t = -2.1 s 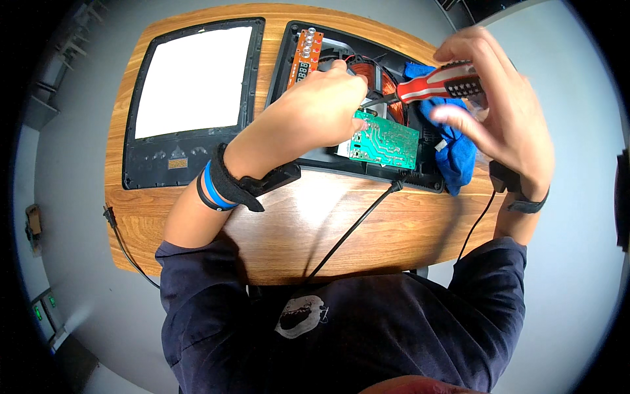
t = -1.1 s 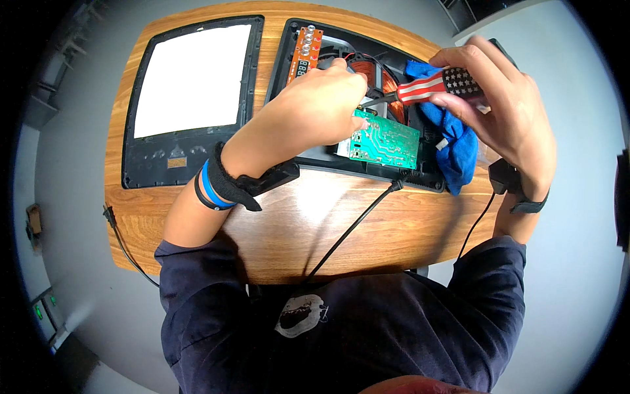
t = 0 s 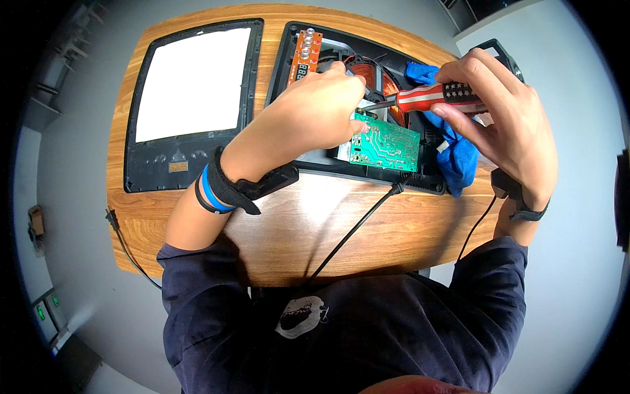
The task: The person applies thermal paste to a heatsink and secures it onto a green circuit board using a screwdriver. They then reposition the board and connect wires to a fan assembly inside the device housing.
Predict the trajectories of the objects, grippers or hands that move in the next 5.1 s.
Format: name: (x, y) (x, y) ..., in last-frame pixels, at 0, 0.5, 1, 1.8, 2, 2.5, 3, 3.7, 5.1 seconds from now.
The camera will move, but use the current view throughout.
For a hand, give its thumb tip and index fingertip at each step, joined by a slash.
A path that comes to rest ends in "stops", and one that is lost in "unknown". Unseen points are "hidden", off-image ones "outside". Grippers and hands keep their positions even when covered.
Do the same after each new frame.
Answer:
red and white flag-pattern screwdriver: (425, 98) (439, 100) (438, 106) (438, 102) (437, 95) (439, 103) (435, 117) (449, 97) (439, 112)
right hand: (439, 112)/(444, 79) (452, 103)/(462, 78) (452, 112)/(462, 87) (454, 114)/(459, 85) (454, 110)/(456, 73) (453, 115)/(466, 81) (459, 126)/(462, 111) (464, 106)/(472, 86) (449, 141)/(446, 120)

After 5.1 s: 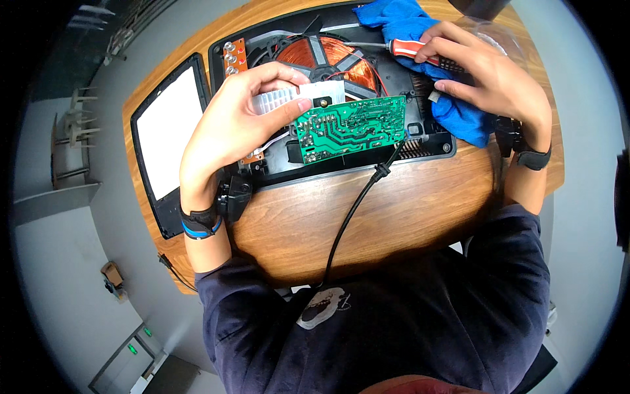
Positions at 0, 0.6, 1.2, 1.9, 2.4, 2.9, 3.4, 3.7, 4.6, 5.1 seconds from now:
left hand: (304, 107)/(306, 88) (284, 99)/(289, 86) (300, 161)/(314, 99) (299, 162)/(314, 99) (308, 159)/(316, 98) (309, 160)/(316, 92) (311, 154)/(309, 84) (313, 139)/(315, 82) (324, 134)/(314, 86) (322, 132)/(314, 84)
right hand: (442, 82)/(424, 58) (471, 58)/(459, 40) (500, 73)/(502, 63) (490, 71)/(482, 63) (492, 59)/(493, 55) (496, 39)/(494, 34) (455, 55)/(453, 47) (388, 105)/(382, 94) (354, 112)/(348, 103) (353, 115)/(347, 105)

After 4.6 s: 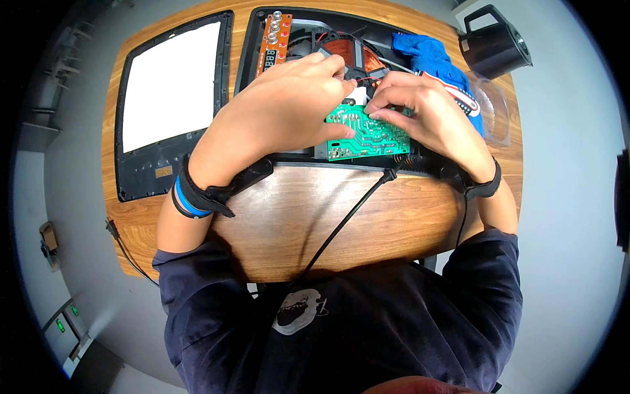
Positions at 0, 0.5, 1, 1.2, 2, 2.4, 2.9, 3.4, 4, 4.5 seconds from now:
red and white flag-pattern screwdriver: (440, 86) (440, 86) (440, 86) (440, 86) (440, 86) (440, 86) (432, 82) (445, 74) (448, 121) (448, 122)
right hand: (377, 117)/(374, 106) (376, 118)/(374, 108) (378, 114)/(378, 105) (378, 115)/(377, 106) (379, 117)/(378, 105) (377, 119)/(381, 109) (419, 91)/(427, 74) (466, 90)/(463, 73) (469, 132)/(468, 112) (468, 134)/(465, 114)

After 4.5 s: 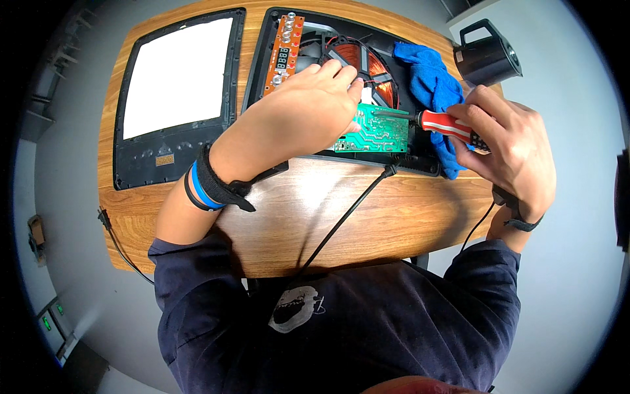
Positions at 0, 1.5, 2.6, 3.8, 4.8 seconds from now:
red and white flag-pattern screwdriver: (445, 123) (444, 123) (445, 122) (437, 115) (444, 95)
left hand: (348, 122)/(357, 80) (351, 124)/(368, 88) (349, 124)/(370, 97) (346, 132)/(362, 87) (329, 137)/(356, 90)
right hand: (463, 134)/(461, 115) (462, 132)/(462, 116) (462, 133)/(462, 115) (455, 129)/(453, 110) (470, 106)/(467, 78)

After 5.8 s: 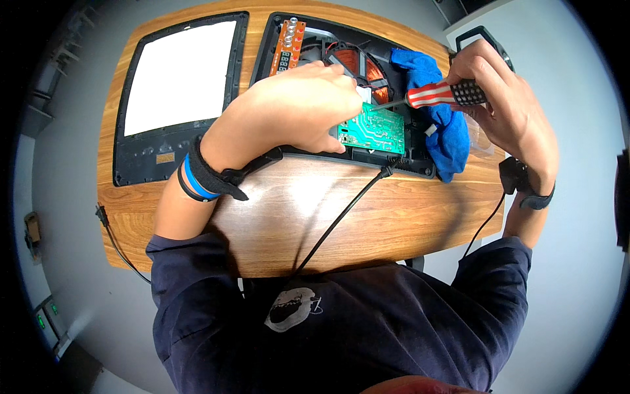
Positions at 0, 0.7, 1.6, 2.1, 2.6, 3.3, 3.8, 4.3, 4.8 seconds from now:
red and white flag-pattern screwdriver: (433, 95) (436, 98) (435, 96) (434, 100) (460, 95) (425, 94) (468, 94) (446, 93) (448, 87)
green circuit board with heatsink: (368, 128) (368, 127) (368, 128) (368, 128) (369, 129) (367, 123) (374, 125) (398, 127) (403, 117)
right hand: (447, 103)/(453, 65) (465, 110)/(464, 83) (455, 107)/(464, 79) (452, 117)/(458, 82) (478, 103)/(477, 83) (439, 120)/(438, 108) (468, 106)/(480, 104) (445, 109)/(444, 91) (448, 109)/(445, 89)

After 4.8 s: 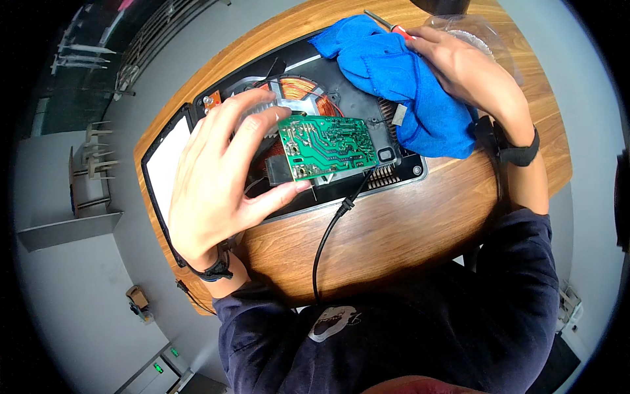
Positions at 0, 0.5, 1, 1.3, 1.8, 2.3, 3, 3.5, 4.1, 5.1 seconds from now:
red and white flag-pattern screwdriver: (403, 33) (406, 46) stops
green circuit board with heatsink: (323, 144) (318, 133) (321, 128) (319, 116) (366, 75) (386, 66) (335, 103) (341, 94) (332, 143) (341, 137)
round copper induction coil: (295, 101) (295, 101) (295, 101) (295, 101) (294, 114) (264, 116) (223, 108) (223, 100) (249, 104) (258, 117)
left hand: (298, 182)/(280, 115) (297, 154)/(266, 107) (282, 150)/(277, 83) (288, 149)/(253, 58) (285, 177)/(285, 106) (233, 149)/(251, 104) (185, 142)/(201, 102) (182, 137)/(198, 94) (209, 137)/(232, 93) (234, 164)/(251, 120)
right hand: (426, 59)/(405, 37) (384, 170)/(343, 113) (376, 154)/(325, 101) (358, 146)/(297, 90) (382, 123)/(341, 36) (374, 109)/(362, 20) (379, 153)/(328, 36) (400, 94)/(361, 45) (394, 178)/(377, 137) (399, 148)/(352, 104)

